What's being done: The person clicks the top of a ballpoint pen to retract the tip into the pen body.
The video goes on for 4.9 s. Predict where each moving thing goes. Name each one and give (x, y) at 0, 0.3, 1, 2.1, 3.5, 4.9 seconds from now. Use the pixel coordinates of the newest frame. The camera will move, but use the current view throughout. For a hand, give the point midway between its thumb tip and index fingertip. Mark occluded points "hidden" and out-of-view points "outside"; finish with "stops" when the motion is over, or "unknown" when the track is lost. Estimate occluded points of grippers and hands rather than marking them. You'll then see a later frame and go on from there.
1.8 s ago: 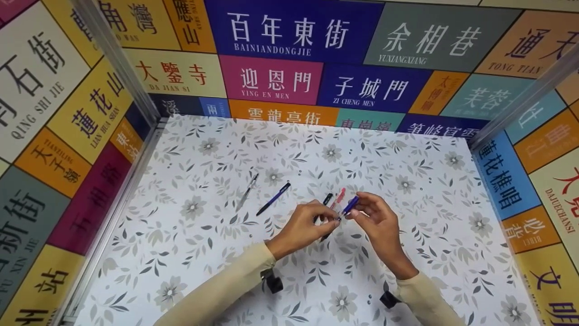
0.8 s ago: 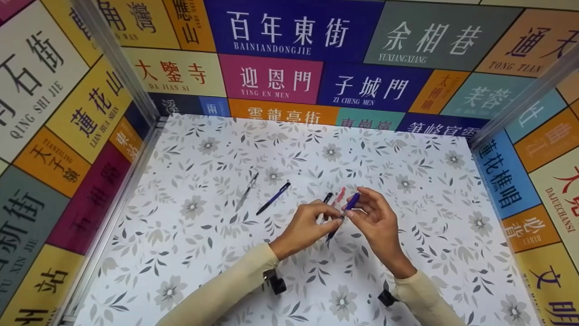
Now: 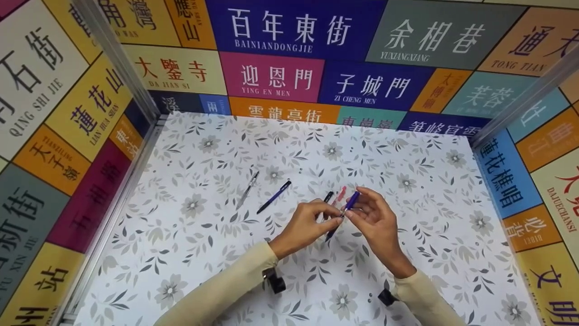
blue pen with silver band: (343, 216) (342, 215) (342, 218) (339, 215) (300, 198) (276, 187)
left hand: (348, 213) (348, 214) (347, 215) (343, 216) (305, 196) (282, 185)
right hand: (357, 197) (357, 199) (356, 199) (358, 198) (372, 200) (376, 202)

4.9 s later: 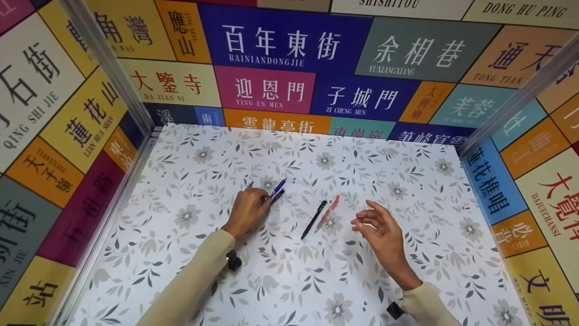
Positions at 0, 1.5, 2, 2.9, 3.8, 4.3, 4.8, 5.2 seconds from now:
left hand: (276, 195) (286, 197) (306, 209) (317, 221) (317, 219) (315, 217) (312, 220) (318, 219)
right hand: (367, 210) (373, 213) (382, 216) (383, 218) (378, 218) stops

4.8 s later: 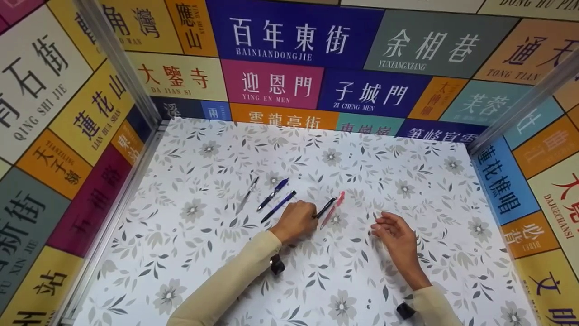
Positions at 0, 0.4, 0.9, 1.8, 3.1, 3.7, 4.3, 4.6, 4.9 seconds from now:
black pen: (319, 215) (321, 215) (326, 218) (340, 224) (348, 226) (348, 228) (348, 229) (348, 228) (347, 224)
left hand: (318, 217) (323, 215) (330, 217) (342, 226) (352, 228) (351, 228) (352, 229) (352, 228) (350, 225)
right hand: (383, 216) (381, 215) (377, 214) (368, 209) (361, 207) (362, 208) (361, 211) (361, 209) (364, 206)

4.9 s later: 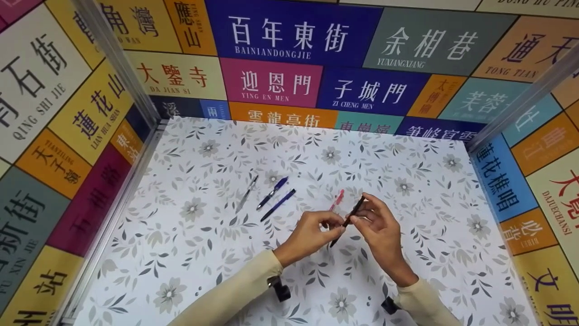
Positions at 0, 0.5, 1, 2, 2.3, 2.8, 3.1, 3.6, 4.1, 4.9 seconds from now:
black pen: (346, 222) (332, 218) (317, 212) (310, 207) (311, 207) (312, 201) stops
left hand: (349, 223) (335, 219) (321, 216) (306, 211) (311, 209) (322, 210) (327, 212) (332, 210) stops
right hand: (364, 203) (371, 204) (376, 205) (379, 207) (380, 208) (380, 209) (383, 209) (384, 212) (389, 214) (391, 214)

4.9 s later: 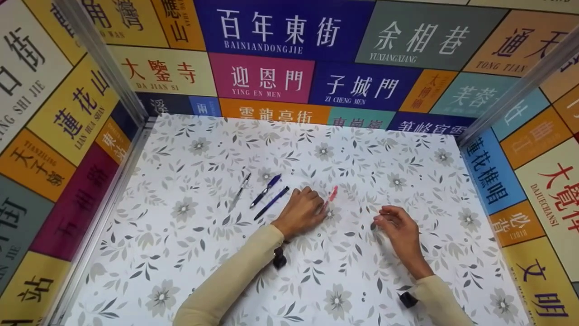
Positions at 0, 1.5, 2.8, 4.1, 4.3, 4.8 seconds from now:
pink pen: (327, 202) (340, 215) (348, 214) stops
left hand: (328, 205) (339, 216) (349, 216) (351, 217) stops
right hand: (385, 209) (380, 206) (365, 200) stops

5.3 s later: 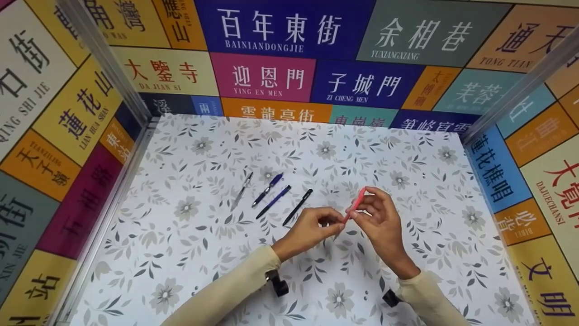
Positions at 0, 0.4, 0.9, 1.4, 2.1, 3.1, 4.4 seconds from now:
pink pen: (348, 215) (348, 216) (349, 215) (349, 215) (348, 216) (349, 214) (334, 212)
left hand: (350, 220) (350, 221) (350, 220) (351, 219) (350, 221) (350, 220) (335, 214)

